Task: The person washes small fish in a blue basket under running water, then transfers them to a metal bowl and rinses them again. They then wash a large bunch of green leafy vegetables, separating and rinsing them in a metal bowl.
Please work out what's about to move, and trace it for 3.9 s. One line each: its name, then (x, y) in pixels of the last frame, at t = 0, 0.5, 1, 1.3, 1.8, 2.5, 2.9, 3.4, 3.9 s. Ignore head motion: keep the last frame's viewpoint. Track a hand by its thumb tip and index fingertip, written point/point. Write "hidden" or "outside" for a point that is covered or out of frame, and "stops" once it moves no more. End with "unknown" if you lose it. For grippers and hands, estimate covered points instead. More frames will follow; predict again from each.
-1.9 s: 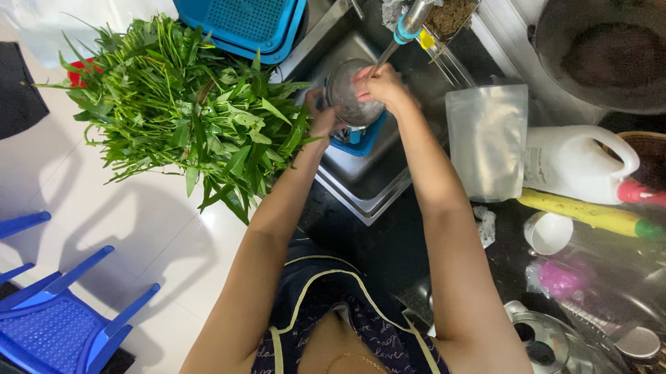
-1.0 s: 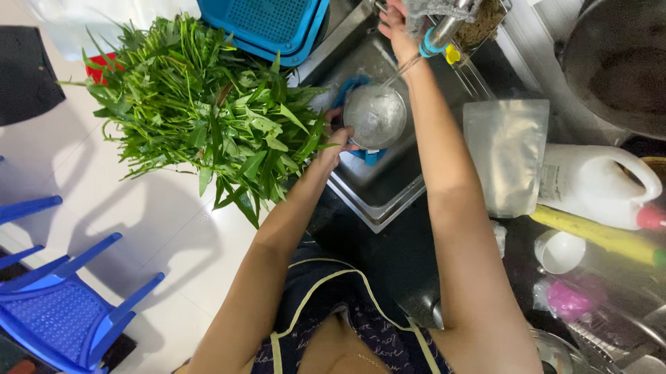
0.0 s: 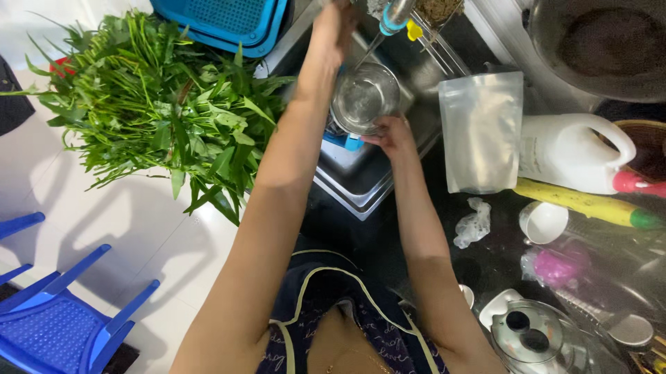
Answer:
steel-lined white bowl with blue handles: (365, 99) (374, 98) (380, 91) (424, 111) (452, 212) (473, 222) (480, 226) stops
small blue strainer basket of fish: (340, 132) (340, 132) (340, 132) (340, 132) (366, 124) (382, 131) (352, 115) (311, 92) (335, 79)
left hand: (345, 1)/(356, 3) (331, 60)/(335, 57) (352, 104)/(353, 99) (334, 109)/(335, 101) (313, 125)/(303, 108) (312, 124)/(301, 108) (308, 123)/(296, 107) (305, 121)/(295, 112) (308, 121)/(300, 114)
right hand: (380, 120)/(383, 104) (391, 119)/(407, 92) (383, 119)/(412, 92) (420, 139)/(458, 123) (469, 227)/(474, 222) (484, 236)/(485, 235) (421, 188)/(425, 172) (322, 124)/(327, 103) (320, 119)/(327, 92)

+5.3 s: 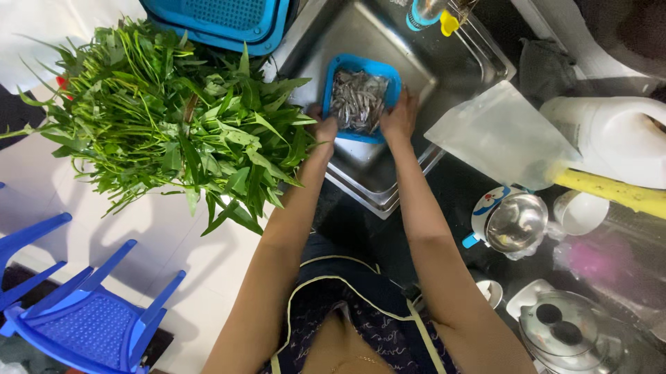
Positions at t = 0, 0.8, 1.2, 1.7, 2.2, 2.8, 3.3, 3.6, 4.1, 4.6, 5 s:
small blue strainer basket of fish: (360, 99) (357, 83) (354, 64) (357, 81) (357, 83) (359, 89) (355, 103) (356, 99) (352, 91) (337, 94) (337, 94)
small solid blue plastic basin: (361, 136) (356, 129) (385, 91) (412, 72) (409, 62) (359, 96) (364, 135) (364, 135) hidden hidden hidden
left hand: (331, 117)/(327, 107) (329, 109)/(321, 94) (323, 106)/(313, 88) (328, 110)/(322, 92) (328, 108)/(321, 88) (328, 110)/(321, 93) (340, 119)/(316, 93) (338, 132)/(323, 102) (325, 93)/(316, 77) (363, 52)/(370, 50) (339, 61)/(341, 70)
right hand: (389, 104)/(396, 86) (383, 107)/(372, 114) (386, 119)/(390, 107) (415, 113)/(443, 83) (407, 112)/(433, 74) (399, 101)/(395, 96) (353, 10)/outside (349, 3)/outside (367, 55)/(361, 48) (365, 65)/(363, 64) (361, 69)/(355, 67)

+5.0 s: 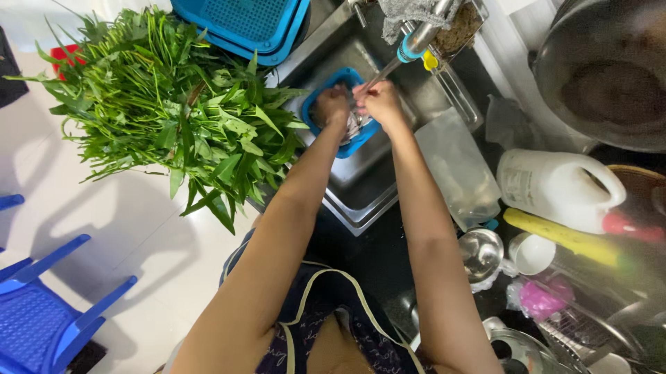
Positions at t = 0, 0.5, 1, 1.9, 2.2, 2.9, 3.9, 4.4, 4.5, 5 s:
small blue strainer basket of fish: (341, 114) (348, 110) (351, 109) (354, 106) (356, 109) (362, 101) (400, 129) (428, 162) (431, 170) (460, 237)
small solid blue plastic basin: hidden hidden hidden hidden (355, 126) (357, 114) (374, 131) (393, 150) (396, 156) (433, 251)
left hand: (340, 86)/(341, 95) (328, 124)/(310, 102) (327, 129)/(307, 109) (327, 128)/(316, 107) (327, 116)/(319, 102) (329, 117)/(310, 101) (357, 147)/(345, 137) (368, 162)/(361, 150) (364, 160)/(359, 147) (387, 185)/(384, 181)
right hand: (360, 96)/(355, 93) (359, 93)/(355, 85) (375, 41)/(373, 41) (398, 19)/(387, 16) (382, 103)/(401, 90) (376, 128)/(370, 129) (368, 131)/(363, 130) (380, 162)/(377, 159) (384, 177)/(381, 174) (408, 228)/(399, 222)

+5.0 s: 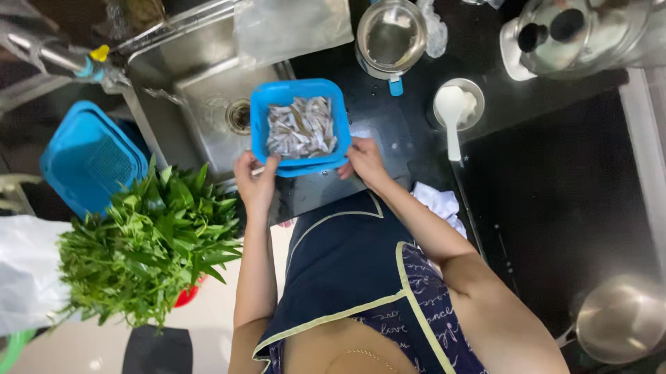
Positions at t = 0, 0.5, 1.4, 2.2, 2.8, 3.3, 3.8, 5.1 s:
steel-lined white bowl with blue handles: (391, 36) (391, 36) (419, 36) (344, 77) stops
small blue strainer basket of fish: (300, 126) (330, 117) (348, 86) (298, 96) stops
small solid blue plastic basin: (307, 156) (334, 131) (350, 96) (319, 91) stops
translucent plastic zip pouch: (292, 27) (292, 27) (292, 27) (194, 96) (187, 127) (181, 136) (164, 125) (167, 112)
left hand: (274, 158)/(263, 162) (299, 154)/(277, 143) (351, 125)/(341, 104) (270, 186)/(266, 176) (139, 138)/(158, 142) (188, 140)/(168, 132) (185, 133)/(166, 127) (186, 121)/(169, 114)
right hand: (343, 144)/(335, 149) (399, 84)/(421, 74) (407, 48)/(406, 30) (236, 90)/(213, 77) (250, 127)/(239, 118) (233, 101)/(201, 95) (147, 98)/(125, 91) (143, 91)/(159, 99)

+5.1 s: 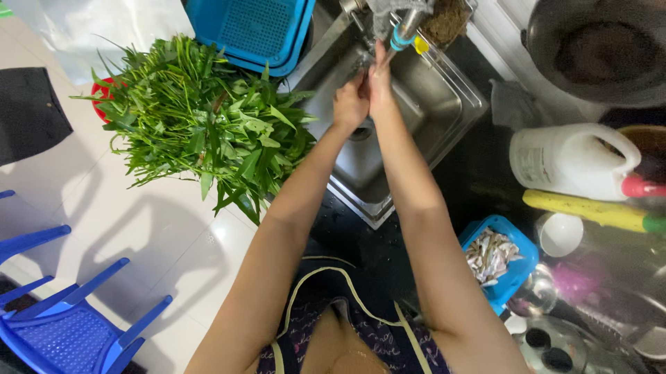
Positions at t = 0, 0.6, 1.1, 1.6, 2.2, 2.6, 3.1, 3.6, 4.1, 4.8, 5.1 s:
translucent plastic zip pouch: (364, 64) (360, 76) (360, 83) (367, 100) (366, 112) (365, 97) (373, 106) (381, 119) (381, 114) (377, 111) (374, 100)
metal faucet lever: (358, 21) (358, 21) (358, 21) (358, 21) (355, 31) (358, 2) (351, 12) (363, 17) hidden hidden hidden
left hand: (363, 87)/(362, 66) (357, 87)/(344, 61) (349, 83)/(339, 58) (360, 51)/(334, 45) (358, 27)/(362, 21) (368, 10)/(373, 13) (365, 9)/(366, 0) (344, 98)/(332, 95) (327, 110)/(337, 107) (370, 109)/(350, 81) (334, 107)/(324, 98)
right hand: (384, 43)/(367, 43) (368, 107)/(367, 102) (368, 106)/(369, 105) (373, 125)/(368, 119) (367, 122)/(356, 119) (368, 127)/(360, 125) (375, 118)/(371, 118) (390, 112)/(385, 108) (424, 113)/(423, 111) (399, 128)/(396, 127) (419, 114)/(425, 112)

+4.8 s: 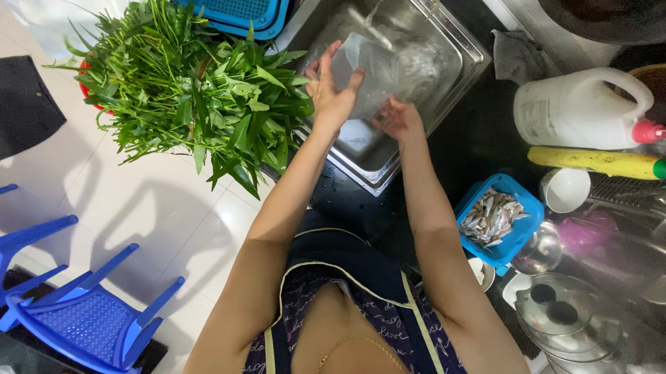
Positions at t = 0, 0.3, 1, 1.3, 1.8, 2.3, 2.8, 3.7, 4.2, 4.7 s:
translucent plastic zip pouch: (368, 79) (365, 68) (354, 50) (351, 51) (353, 55) (352, 56) (355, 58) (382, 67) (399, 94) (405, 77)
left hand: (360, 76)/(336, 47) (323, 78)/(311, 70) outside (346, 3)/outside (342, 3)/outside outside outside outside (344, 50)/(333, 41) (343, 79)/(346, 97)
right hand: (393, 96)/(390, 96) (413, 78)/(419, 76) (374, 61)/(372, 57) (374, 61)/(373, 55) (376, 59)/(374, 58) (374, 63)/(371, 59) (376, 68)/(370, 65) (407, 80)/(404, 79) (415, 90)/(413, 78) (433, 80)/(431, 81)

